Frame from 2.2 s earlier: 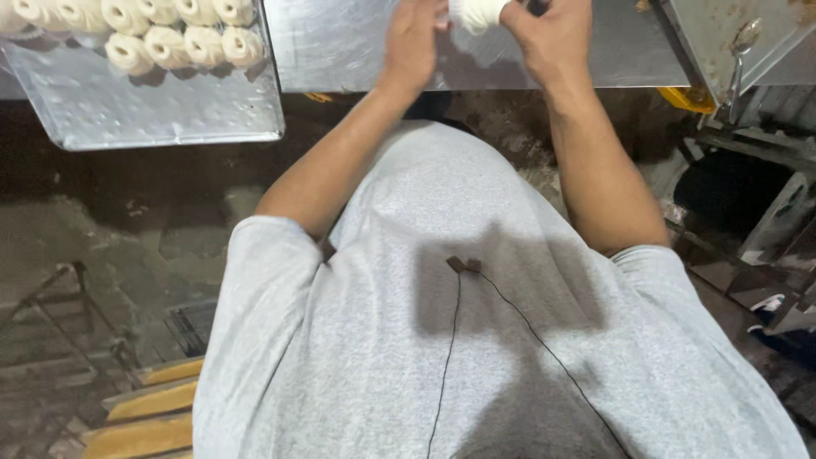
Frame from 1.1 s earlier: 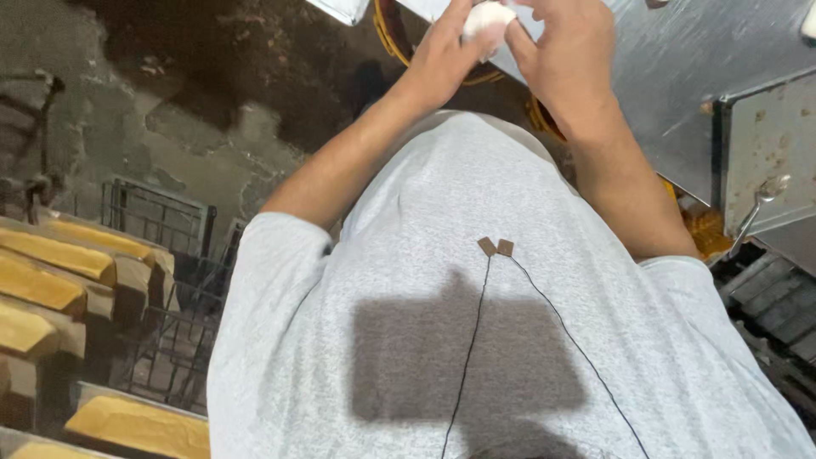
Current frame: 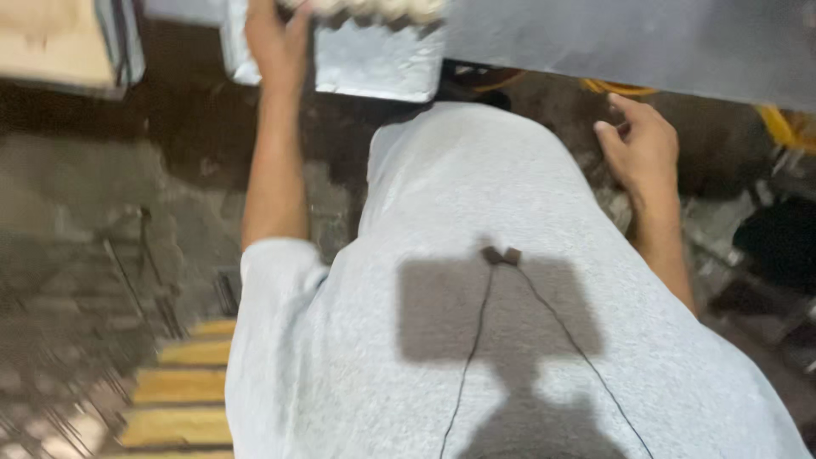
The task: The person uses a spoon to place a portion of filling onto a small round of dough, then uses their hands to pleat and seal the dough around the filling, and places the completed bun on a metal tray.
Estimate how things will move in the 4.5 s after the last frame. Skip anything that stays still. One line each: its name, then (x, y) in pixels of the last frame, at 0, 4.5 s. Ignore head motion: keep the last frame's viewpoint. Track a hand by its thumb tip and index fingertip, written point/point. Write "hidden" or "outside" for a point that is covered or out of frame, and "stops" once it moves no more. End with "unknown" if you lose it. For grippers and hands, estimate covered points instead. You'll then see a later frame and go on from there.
left hand: (305, 10)/outside (737, 70)/(742, 39)
right hand: (599, 128)/(614, 97) (736, 140)/(747, 131)

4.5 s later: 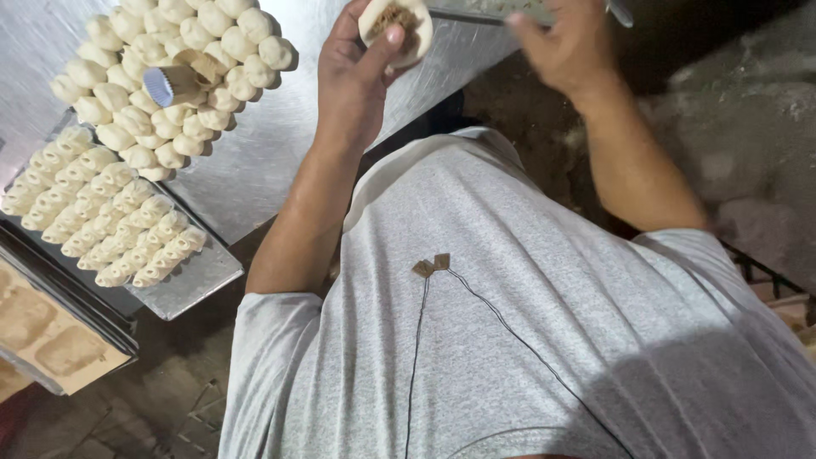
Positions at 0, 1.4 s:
white dough bun with brown filling: (395, 29) (369, 98)
left hand: (395, 32)/outside (363, 86)/(375, 79)
right hand: (513, 21)/(518, 3) (392, 93)/(385, 71)

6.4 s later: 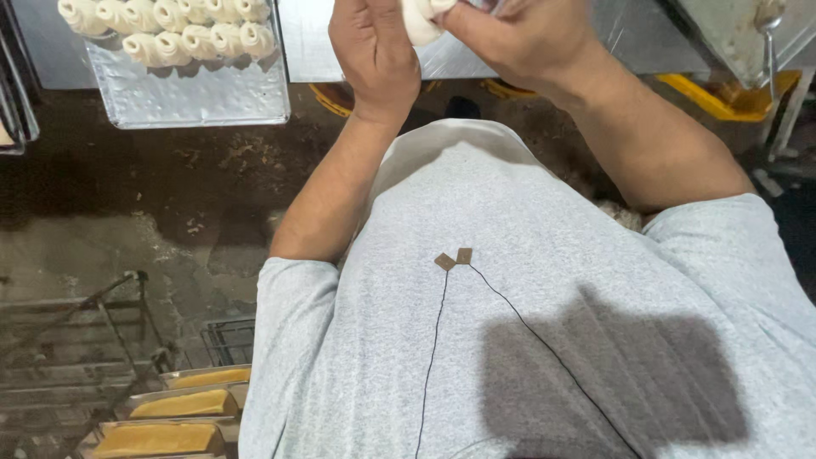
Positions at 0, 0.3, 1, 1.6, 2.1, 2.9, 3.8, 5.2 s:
white dough bun with brown filling: (425, 18) (449, 5) outside (382, 13) outside (375, 7) outside (322, 109)
left hand: outside outside outside outside (295, 71)/outside (337, 86)/outside (498, 33)/outside (343, 115)/(313, 89)
right hand: (447, 16)/(461, 20) (473, 3)/outside (430, 8)/outside (405, 20)/outside (386, 5)/outside (413, 17)/outside outside (333, 95)/(309, 85)

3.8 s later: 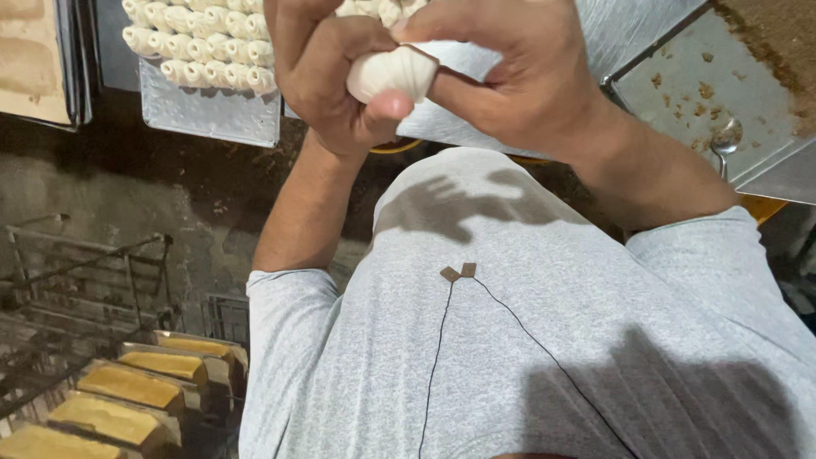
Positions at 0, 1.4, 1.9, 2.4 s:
white dough bun with brown filling: (390, 75) (307, 143) hidden hidden
left hand: (412, 113)/(380, 42) (328, 149)/(303, 124) unknown
right hand: (423, 71)/(417, 52) (315, 133)/(294, 122) (445, 101)/(431, 65) (490, 147)/(493, 112)

